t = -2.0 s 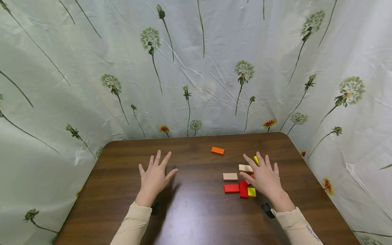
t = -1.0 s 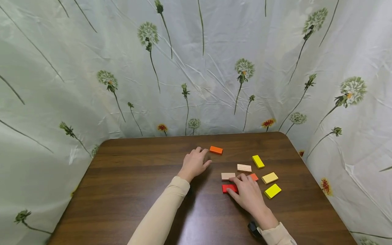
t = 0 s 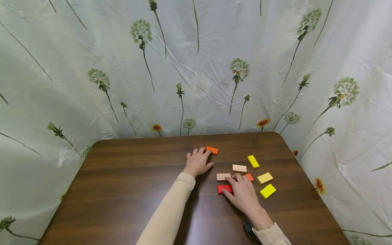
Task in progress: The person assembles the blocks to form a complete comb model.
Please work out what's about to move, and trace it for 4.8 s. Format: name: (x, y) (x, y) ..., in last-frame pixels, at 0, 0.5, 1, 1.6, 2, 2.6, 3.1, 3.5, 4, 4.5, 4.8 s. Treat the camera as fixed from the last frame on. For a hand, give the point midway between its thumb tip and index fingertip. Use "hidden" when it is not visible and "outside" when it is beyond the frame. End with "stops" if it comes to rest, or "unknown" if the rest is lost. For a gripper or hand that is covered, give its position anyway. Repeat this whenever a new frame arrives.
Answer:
bright orange rectangular block: (212, 150) (211, 151) (206, 154) (200, 158) (195, 158) (187, 158) (182, 159) (177, 160) stops
left hand: (211, 158) (210, 157) (205, 161) (199, 161) (195, 160) (187, 160) (181, 160) (176, 161) stops

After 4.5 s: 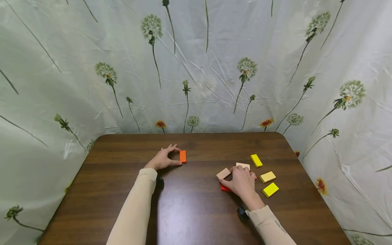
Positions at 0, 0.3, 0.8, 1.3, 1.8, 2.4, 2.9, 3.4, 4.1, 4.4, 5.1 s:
beige rectangular block: (223, 174) (222, 173) (222, 173) (216, 172) (204, 171) (194, 174) (189, 173) (188, 172) (187, 170) stops
right hand: (225, 179) (224, 178) (222, 178) (217, 175) (205, 173) (194, 176) (189, 174) (187, 173) stops

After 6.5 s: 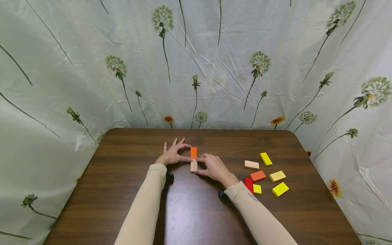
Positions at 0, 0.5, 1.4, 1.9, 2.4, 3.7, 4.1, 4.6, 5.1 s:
right hand: (194, 166) (194, 165) (193, 164) (193, 165) (211, 158) (266, 159) stops

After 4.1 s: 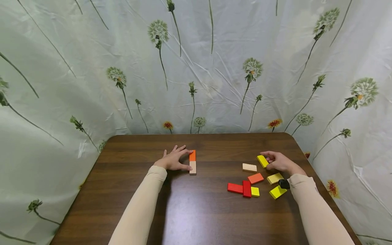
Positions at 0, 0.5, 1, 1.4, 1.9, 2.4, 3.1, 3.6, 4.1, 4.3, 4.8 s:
yellow rectangular block: (263, 161) (262, 161) (262, 161) (258, 157) (248, 153) (234, 157) (221, 170) (213, 177) (205, 181) (202, 182) (198, 183)
right hand: (264, 163) (264, 162) (264, 163) (259, 160) (249, 155) (236, 159) (221, 172) (213, 179) (205, 184) (202, 185) (198, 186)

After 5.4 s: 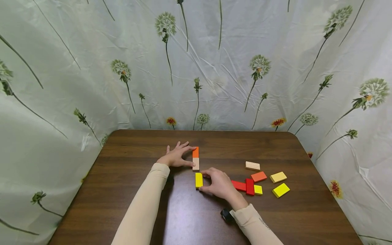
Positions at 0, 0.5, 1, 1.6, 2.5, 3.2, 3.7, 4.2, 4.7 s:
right hand: (198, 183) (196, 182) (195, 180) (195, 180) (194, 180) (194, 180) (207, 179) (234, 182) (251, 192)

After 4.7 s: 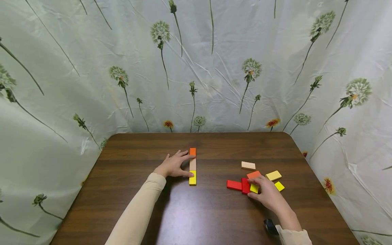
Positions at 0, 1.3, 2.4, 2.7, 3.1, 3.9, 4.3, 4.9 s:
small yellow square block: (254, 189) (255, 193) (256, 191) (257, 191) (254, 187) (220, 191) (207, 191) (198, 188)
right hand: (246, 191) (253, 196) (259, 196) (260, 195) (256, 192) (222, 196) (209, 196) (200, 192)

